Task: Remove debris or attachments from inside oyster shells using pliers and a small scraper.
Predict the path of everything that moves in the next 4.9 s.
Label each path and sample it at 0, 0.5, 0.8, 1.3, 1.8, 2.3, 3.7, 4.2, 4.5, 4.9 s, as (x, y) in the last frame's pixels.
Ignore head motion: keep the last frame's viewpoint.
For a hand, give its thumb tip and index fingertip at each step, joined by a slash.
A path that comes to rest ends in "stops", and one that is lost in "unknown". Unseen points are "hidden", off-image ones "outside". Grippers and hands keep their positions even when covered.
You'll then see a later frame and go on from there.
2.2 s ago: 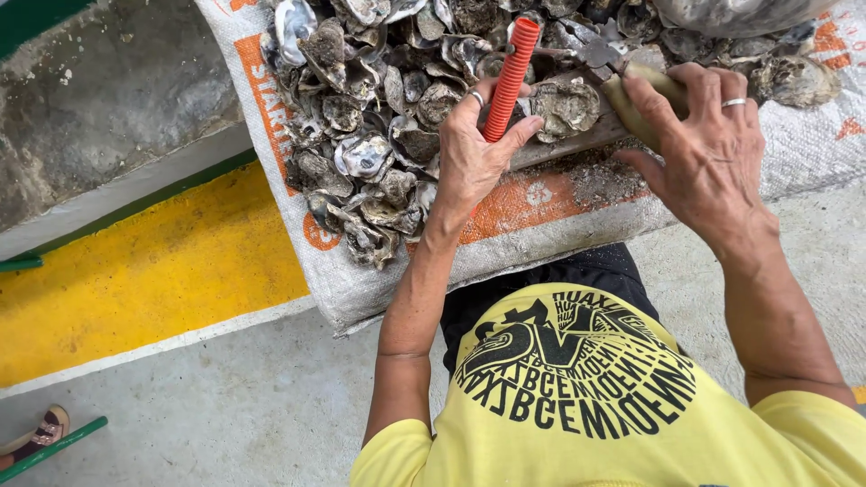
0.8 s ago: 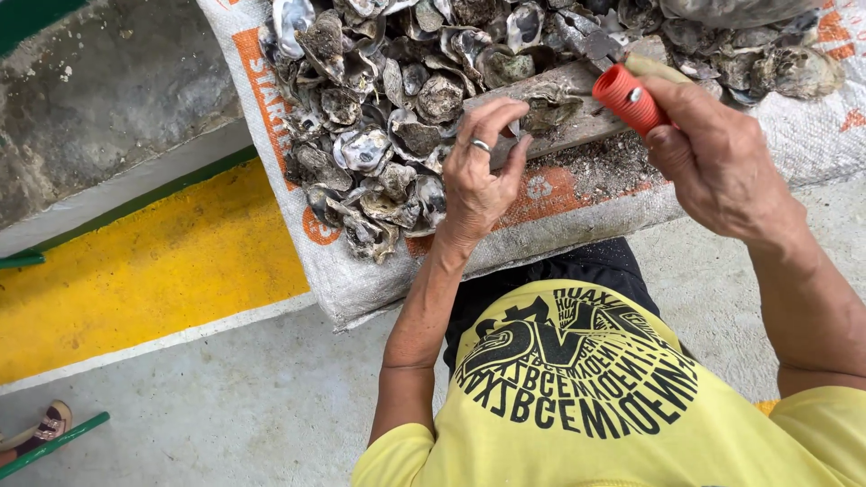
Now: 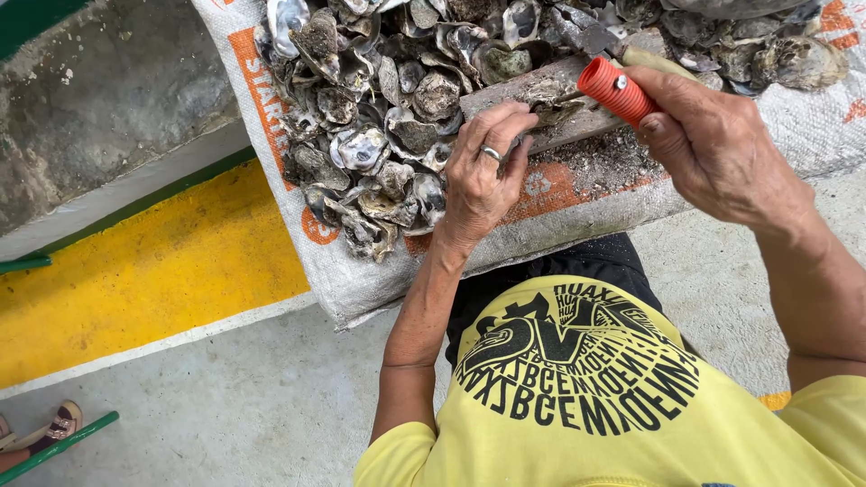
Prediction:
red ribbed scraper with nail: (625, 97) (598, 125) (649, 166) (609, 142) (603, 156) (563, 197) (629, 123) (630, 120) (622, 121) (619, 88)
oyster shell: (547, 97) (539, 108) (555, 96) (550, 86) (499, 52) (508, 63) (535, 104) stops
small shell fragment: hidden hidden hidden (519, 129) (519, 129) (472, 149) hidden hidden hidden hidden
left hand: (532, 142)/(532, 118) (536, 138)/(527, 97) (534, 124)/(527, 82) (529, 116)/(516, 75) (477, 89)/(455, 56) (480, 90)/(466, 53) (521, 90)/(516, 57) (523, 89)/(518, 57) (522, 88)/(518, 58) (524, 82)/(524, 53)
right hand: (643, 115)/(628, 68) (608, 137)/(584, 93) (606, 183)/(564, 155) (600, 159)/(579, 128) (584, 158)/(565, 117) (533, 213)/(511, 172) (630, 145)/(621, 104) (631, 142)/(623, 101) (625, 144)/(621, 103) (632, 102)/(619, 71)

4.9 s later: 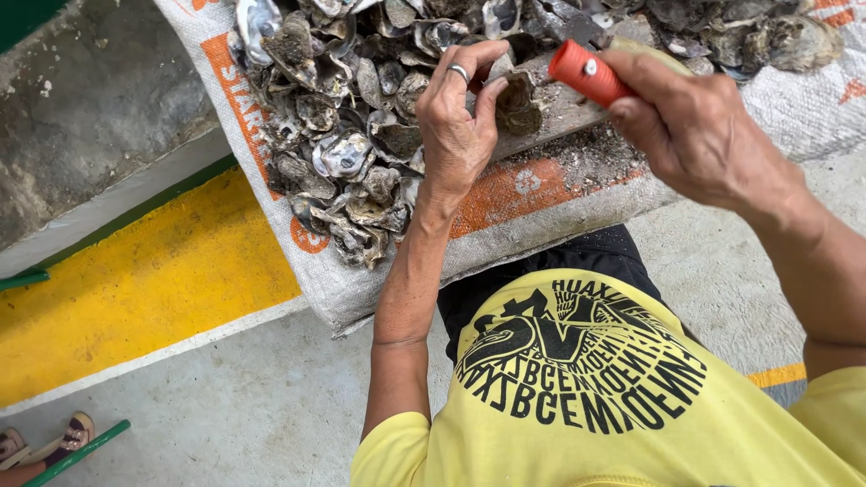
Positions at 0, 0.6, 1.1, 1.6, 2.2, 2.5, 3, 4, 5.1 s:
red ribbed scraper with nail: (598, 81) (584, 69) (607, 60) (631, 82) (577, 137) (642, 115) (618, 109) (590, 149) (486, 103)
oyster shell: (518, 97) (520, 90) (514, 101) (498, 112) (482, 119) (507, 139) (522, 116) (528, 98) (528, 98)
left hand: (503, 78)/(501, 48) (507, 63)/(508, 36) (486, 86)/(480, 65) (470, 101)/(463, 88) (454, 118)/(445, 99) (475, 120)/(468, 93) (504, 115)/(491, 87) (585, 246)/(543, 191) (456, 158)/(443, 112)
right hand: (611, 95)/(597, 63) (593, 100)/(583, 53) (622, 80)/(613, 40) (628, 111)/(627, 60) (587, 155)/(575, 116) (654, 144)/(633, 96) (627, 133)/(624, 90) (578, 175)/(604, 114) (604, 126)/(626, 32)

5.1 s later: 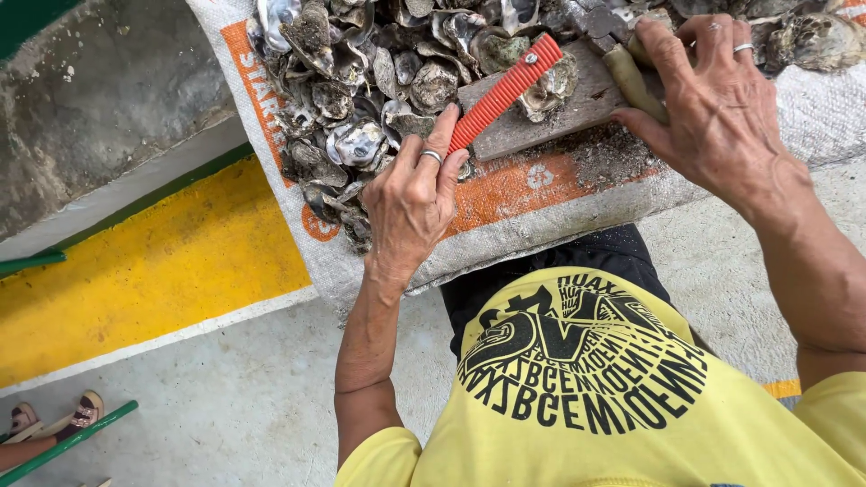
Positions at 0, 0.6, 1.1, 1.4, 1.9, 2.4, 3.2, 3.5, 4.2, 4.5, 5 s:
red ribbed scraper with nail: (498, 99) (504, 103) (508, 109) (513, 111) (513, 111) (513, 113) (514, 114) (504, 119) (507, 123) (515, 117) (517, 116)
pliers with olive handles: (633, 62) (653, 53) (605, 84) (728, 79) (770, 77) (765, 74) (685, 85) (598, 97) (609, 95) (630, 85) (681, 82)
left hand: (466, 155)/(453, 108) (473, 162)/(461, 110) (479, 162)/(471, 105) (477, 160)/(470, 109) (475, 163)/(468, 112) (476, 167)/(469, 114) (477, 168)/(470, 115) (476, 166)/(469, 112) (480, 166)/(464, 124) (487, 167)/(472, 127) (485, 168)/(469, 132)
right hand: (617, 125)/(644, 28) (660, 94)/(669, 9) (632, 134)/(630, 28) (672, 147)/(694, 43) (661, 125)/(656, 33) (685, 136)/(723, 40) (645, 148)/(613, 82) (634, 144)/(599, 81) (619, 156)/(579, 83) (652, 145)/(623, 60) (640, 148)/(612, 84)

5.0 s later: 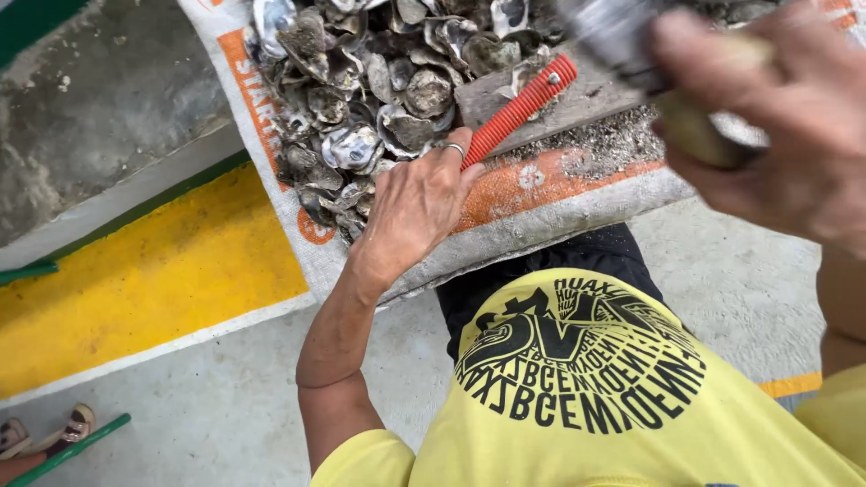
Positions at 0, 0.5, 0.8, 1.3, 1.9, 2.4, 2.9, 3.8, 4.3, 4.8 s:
pliers with olive handles: (670, 78) (718, 73) (655, 71) (701, 71) (592, 92) (742, 75) (604, 73) (598, 80) (633, 72) (713, 75)
right hand: (633, 146)/(604, 84) (649, 136)/(631, 63) (661, 126)/(672, 31) (633, 138)/(601, 75) (622, 147)/(622, 47) (641, 112)/(636, 36) (661, 106)/(684, 42) (628, 124)/(618, 41) (641, 113)/(641, 28) (649, 126)/(638, 47)

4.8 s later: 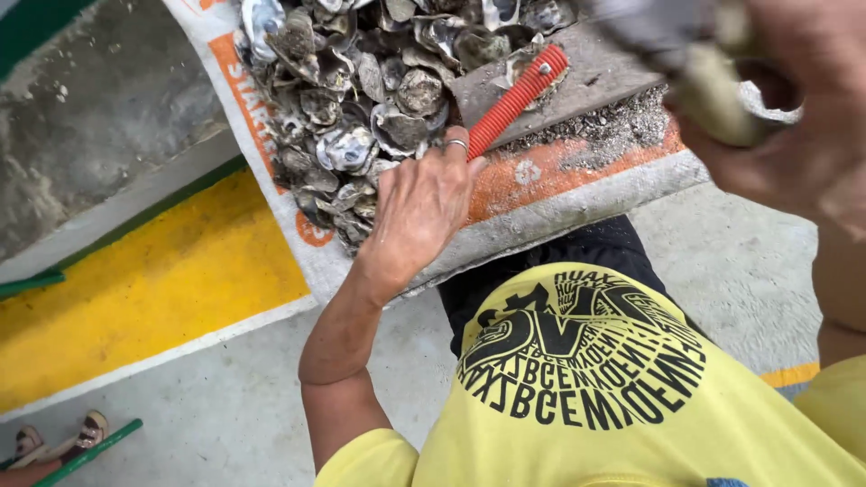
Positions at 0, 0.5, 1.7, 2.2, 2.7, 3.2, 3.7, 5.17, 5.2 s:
red ribbed scraper with nail: (510, 107) (509, 110) (514, 107) (518, 103) (505, 107) (504, 114) (506, 114) (433, 124) (433, 124)
pliers with olive handles: (697, 61) (719, 62) (743, 54) (718, 56) (570, 73) (576, 94) (604, 82) (591, 83) (586, 84)
oyster shell: (536, 76) (536, 76) (536, 76) (536, 76) hidden hidden hidden (487, 73) (484, 74)
left hand: (479, 161)/(454, 135) (477, 164)/(452, 139) (482, 161)/(455, 133) (485, 158)/(458, 135) (480, 159)/(455, 134) (483, 159)/(458, 139) (486, 157)/(460, 138) (408, 136)/(442, 158) (411, 137)/(442, 158)
right hand: (636, 116)/(620, 36) (649, 112)/(655, 37) (630, 108)/(620, 28) (598, 119)/(581, 44) (595, 116)/(578, 38) (616, 116)/(599, 40) (638, 123)/(633, 49) (596, 148)/(614, 47) (596, 148)/(614, 48)

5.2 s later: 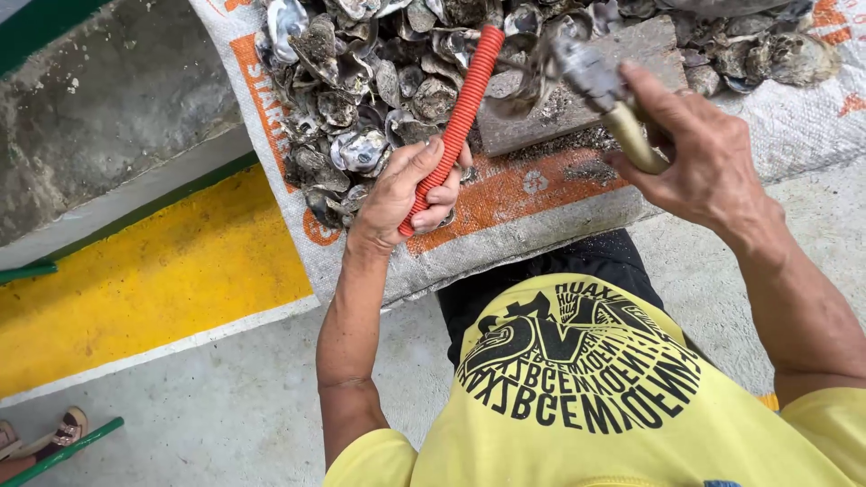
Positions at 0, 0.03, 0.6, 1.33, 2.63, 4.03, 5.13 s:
red ribbed scraper with nail: (457, 130) (457, 130) (492, 121) (490, 128) (482, 158) (496, 92) (495, 88)
pliers with olive handles: (612, 100) (606, 100) (617, 68) (687, 77) (687, 77) (613, 137) (620, 135)
oyster shell: (525, 84) (521, 84) (547, 88) (558, 95) (549, 119) (513, 107) (513, 105)
left hand: (432, 140)/(463, 164) (435, 142)/(463, 164) (465, 166)/(477, 164) (460, 164)/(486, 179) (459, 203)/(459, 176) (528, 141)/(511, 143) (534, 139)/(519, 137)
right hand: (612, 163)/(636, 67) (612, 163)/(636, 68) (609, 131)/(628, 38) (547, 129)/(559, 45) (556, 149)/(551, 89) (636, 190)/(621, 124) (637, 182)/(635, 134)

